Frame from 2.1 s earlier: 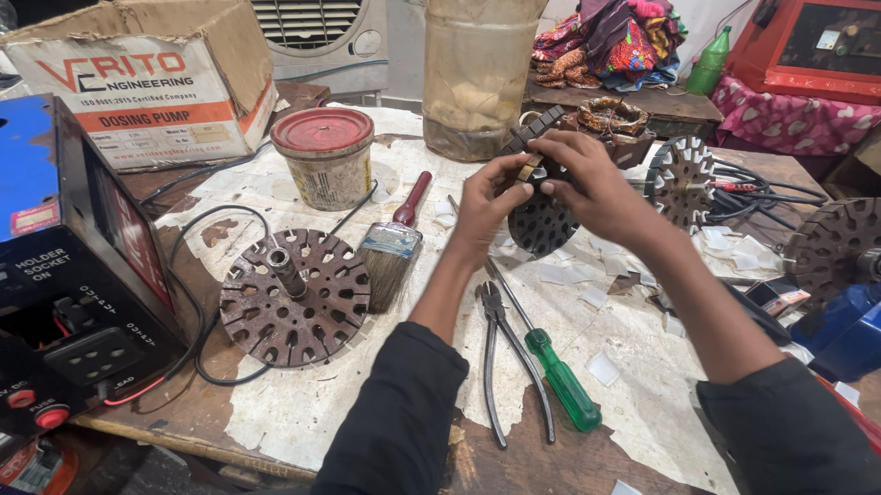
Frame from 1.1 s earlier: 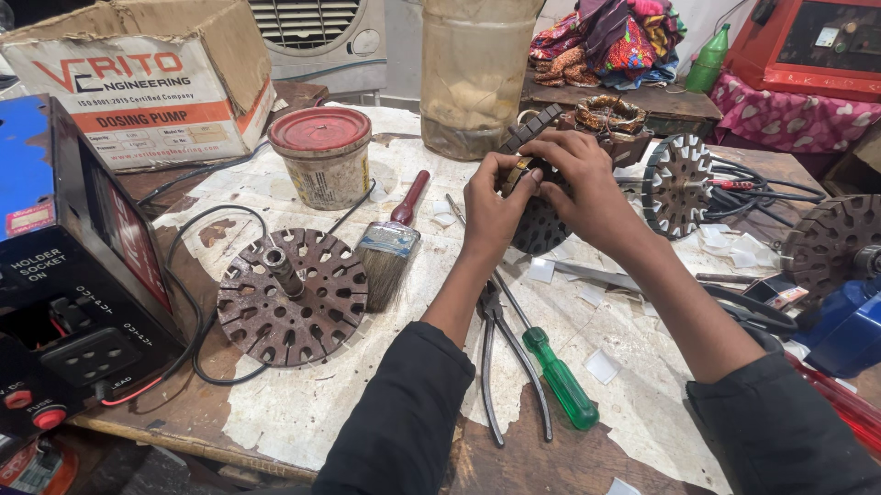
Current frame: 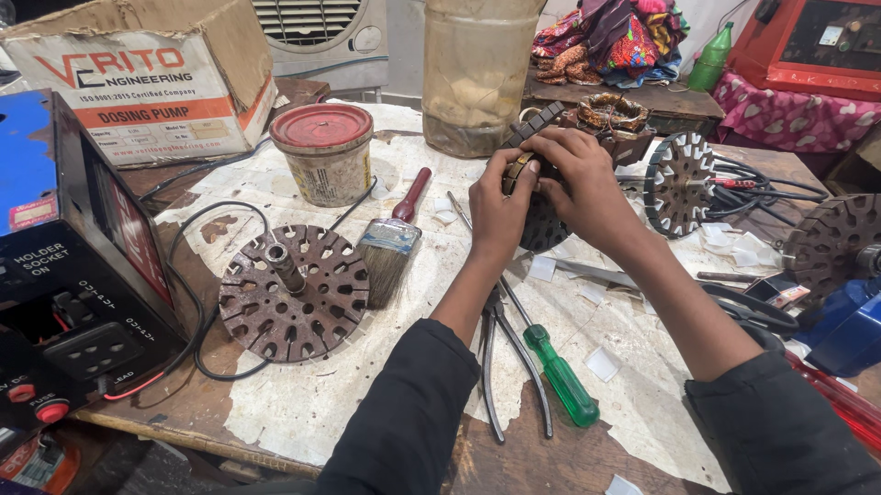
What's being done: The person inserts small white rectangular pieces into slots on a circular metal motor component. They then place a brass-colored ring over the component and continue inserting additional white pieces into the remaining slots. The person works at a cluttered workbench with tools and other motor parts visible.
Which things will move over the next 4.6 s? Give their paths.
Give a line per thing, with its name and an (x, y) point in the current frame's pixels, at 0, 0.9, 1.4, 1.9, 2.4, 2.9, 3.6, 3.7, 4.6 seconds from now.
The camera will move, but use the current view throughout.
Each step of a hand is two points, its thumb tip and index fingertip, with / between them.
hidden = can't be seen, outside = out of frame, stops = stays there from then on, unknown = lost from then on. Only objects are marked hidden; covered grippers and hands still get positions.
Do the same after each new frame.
left hand: (533, 163)/(526, 156) (519, 171)/(529, 172) (522, 178)/(527, 175) (520, 177)/(524, 179) (520, 175)/(523, 182) (516, 175)/(519, 187) (509, 175)/(511, 186) (508, 175)/(512, 185) (512, 176)/(517, 175)
right hand: (545, 188)/(529, 145) (553, 172)/(526, 143) (555, 183)/(526, 145) (546, 179)/(520, 154) (547, 173)/(518, 156) (547, 175)/(519, 158) (540, 175)/(511, 158) (542, 174)/(511, 158) (547, 186)/(513, 153)

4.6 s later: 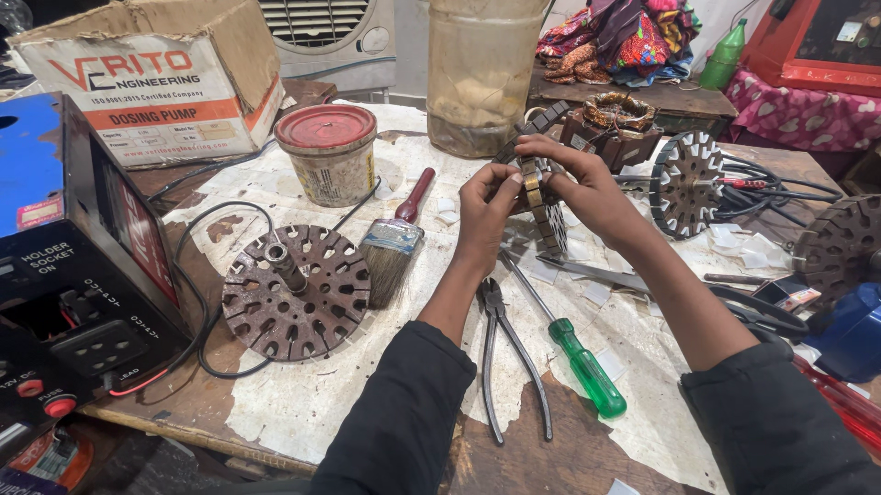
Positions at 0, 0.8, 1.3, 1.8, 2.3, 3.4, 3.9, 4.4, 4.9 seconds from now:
dark slotted metal stator disc with shaft: (542, 208) (543, 208) (546, 211) (548, 209) (566, 204) (570, 202) (565, 205) stops
left hand: (517, 176)/(522, 175) (519, 176)/(523, 179) (527, 171)/(529, 176) (536, 197)/(532, 167) (539, 189)/(545, 179) (545, 183)/(546, 180) (540, 170)/(532, 164) (539, 167)/(524, 175) (539, 165)/(523, 173)
right hand: (552, 186)/(518, 153) (554, 190)/(521, 156) (542, 170)/(522, 156) (539, 165)/(537, 146) (561, 159)/(555, 150) (564, 165)/(574, 148) (557, 178)/(554, 144) (550, 200)/(550, 145) (549, 199)/(549, 143)

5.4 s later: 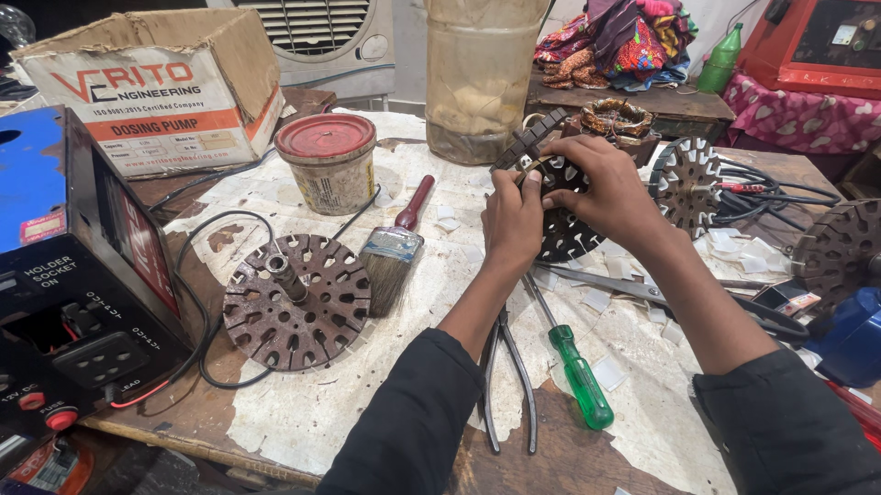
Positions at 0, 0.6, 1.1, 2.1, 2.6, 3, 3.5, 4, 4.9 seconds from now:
dark slotted metal stator disc with shaft: (562, 210) (563, 210) (575, 216) (592, 221) (591, 220) (583, 218) (578, 218) (575, 217) (554, 209)
small white insulation piece: (524, 162) (529, 166) (570, 171) hidden hidden (580, 178) (575, 177) (573, 175) hidden
left hand: (534, 171)/(522, 182) (515, 168)/(532, 186) (571, 184)/(568, 192) (594, 201)/(589, 209) (595, 209)/(593, 206) (577, 205)/(582, 201) (569, 204)/(574, 200) (570, 205)/(571, 200) (526, 187)/(537, 185)
right hand: (547, 205)/(546, 151) (557, 212)/(558, 159) (593, 161)/(573, 153) (613, 166)/(596, 168) (610, 166)/(596, 167) (597, 160)/(582, 162) (590, 158)/(575, 161) (586, 154)/(571, 157) (546, 195)/(548, 148)

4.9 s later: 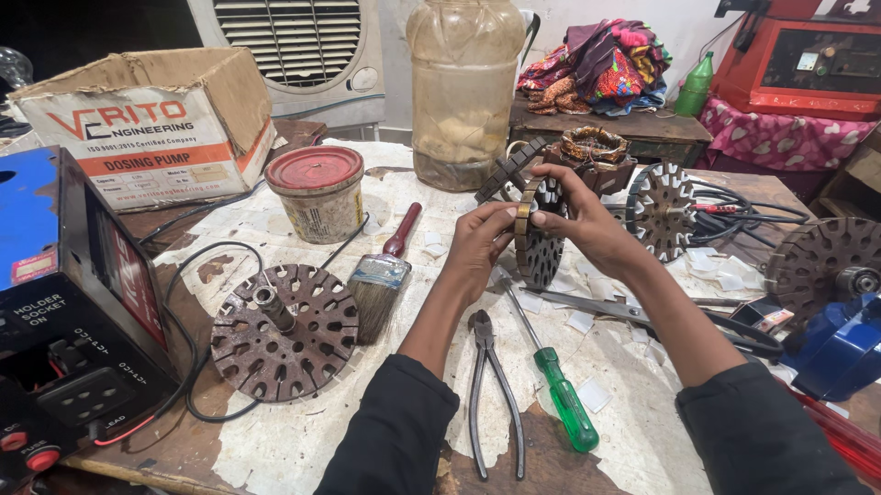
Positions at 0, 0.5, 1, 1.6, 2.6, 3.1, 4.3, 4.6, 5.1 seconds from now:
dark slotted metal stator disc with shaft: (540, 232) (543, 231) (538, 234) (530, 231) (521, 224) (488, 219) (510, 216) (515, 214) (472, 211)
left hand: (511, 211)/(522, 209) (516, 212)/(526, 211) (508, 209)/(522, 215) (520, 223)/(517, 207) (486, 202)/(486, 198) (447, 196)/(446, 192) (481, 199)/(481, 196) (498, 207)/(495, 203) (445, 195)/(445, 194)
right hand: (531, 219)/(532, 174) (538, 214)/(539, 174) (528, 216)/(543, 179) (520, 228)/(526, 173) (563, 200)/(558, 193) (555, 246)/(553, 232) (568, 213)/(570, 217) (586, 242)/(571, 224) (546, 253)/(549, 246)

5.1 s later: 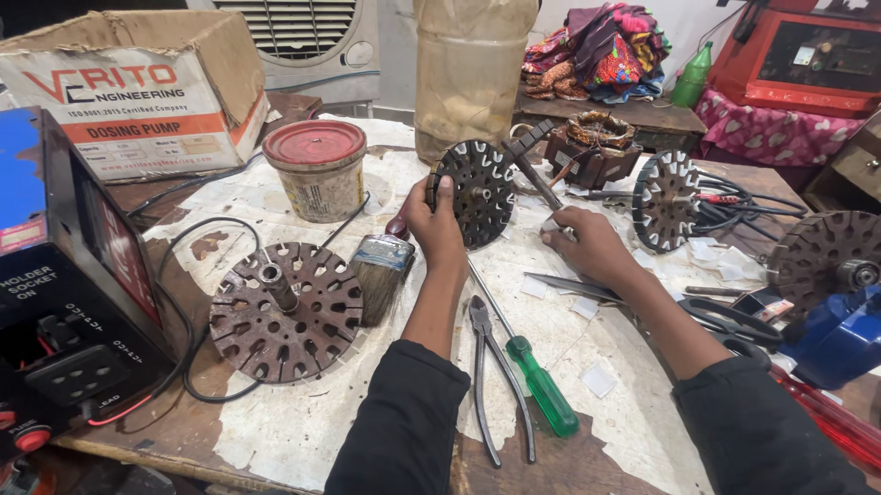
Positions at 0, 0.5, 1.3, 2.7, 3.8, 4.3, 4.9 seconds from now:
dark slotted metal stator disc with shaft: (472, 194) (485, 201) (491, 204) (517, 214) (523, 212) (515, 213) (528, 217)
small white insulation piece: (567, 211) (565, 216) hidden (515, 192) (514, 204) (528, 184) hidden
left hand: (445, 177)/(444, 175) (456, 186)/(459, 188) (462, 187)/(471, 188) (510, 197)/(509, 200) (507, 205)/(509, 205) (491, 184)/(490, 169) (526, 197)/(527, 172)
right hand: (544, 239)/(547, 232) (555, 229)/(552, 220) (562, 230)/(565, 217) (517, 205)/(515, 179) (523, 216)/(519, 199) (532, 185)/(533, 180) (543, 177)/(542, 169)

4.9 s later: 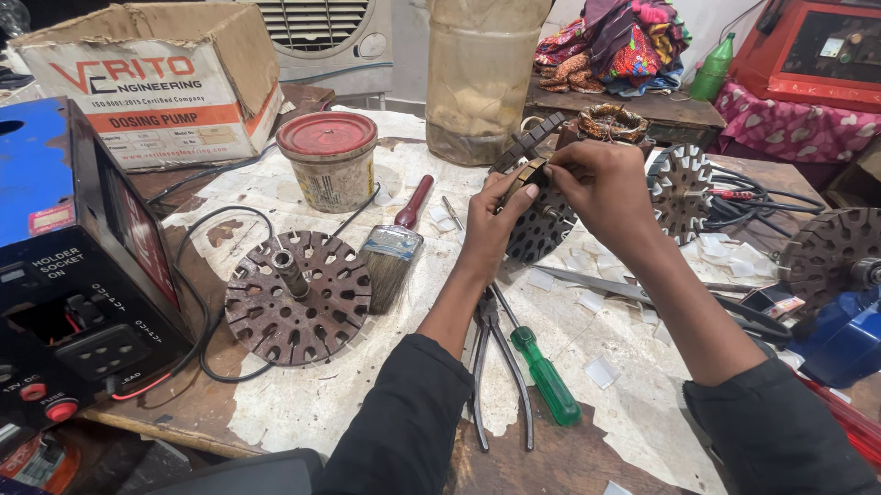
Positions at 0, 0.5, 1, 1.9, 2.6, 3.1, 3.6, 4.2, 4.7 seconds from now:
left hand: (535, 190)/(538, 165) (535, 188)/(541, 168) (539, 189)/(547, 169) (540, 188)/(554, 168) (534, 189)/(546, 168) (534, 187)/(547, 165) (537, 188)/(549, 161) (508, 169)/(534, 164) (504, 167)/(520, 161)
right hand: (553, 170)/(553, 162) (556, 168)/(552, 159) (556, 163)/(559, 163) (564, 188)/(541, 157) (557, 180)/(543, 160) (555, 177)/(544, 157) (557, 196)/(543, 151) (548, 168)/(535, 152) (533, 178)/(519, 147)

